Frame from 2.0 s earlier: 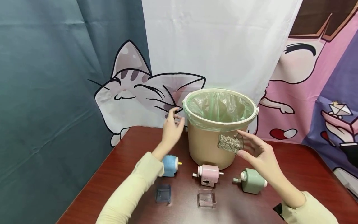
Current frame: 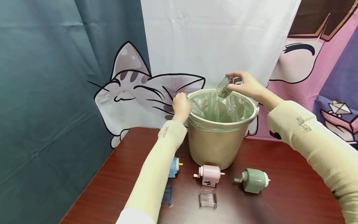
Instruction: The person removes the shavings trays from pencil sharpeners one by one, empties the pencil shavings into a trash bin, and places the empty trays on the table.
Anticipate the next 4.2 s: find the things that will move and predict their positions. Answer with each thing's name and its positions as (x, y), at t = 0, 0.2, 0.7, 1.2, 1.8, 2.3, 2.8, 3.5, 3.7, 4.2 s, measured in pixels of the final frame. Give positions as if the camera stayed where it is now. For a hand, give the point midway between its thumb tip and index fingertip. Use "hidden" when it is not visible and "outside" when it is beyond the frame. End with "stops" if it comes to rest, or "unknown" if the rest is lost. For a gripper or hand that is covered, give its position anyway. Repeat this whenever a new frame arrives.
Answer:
right hand: (226, 80) (225, 79) (221, 83) (218, 90) (220, 91) (223, 92) (221, 91) (229, 87) (232, 89) (234, 91)

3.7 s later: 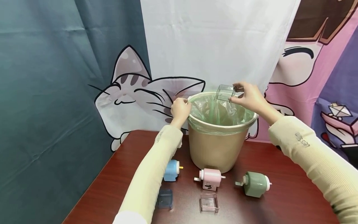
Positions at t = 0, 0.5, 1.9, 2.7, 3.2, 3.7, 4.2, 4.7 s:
clear green shavings tray: (225, 93) (227, 95) (241, 112) (250, 154) (251, 181) (250, 204) (255, 209) (256, 209)
left hand: (188, 101) (187, 104) (190, 145) (181, 154) (169, 160) (158, 160) (155, 160) (155, 160)
right hand: (231, 92) (234, 94) (250, 114) (258, 157) (258, 184) (257, 207) (261, 211) (262, 212)

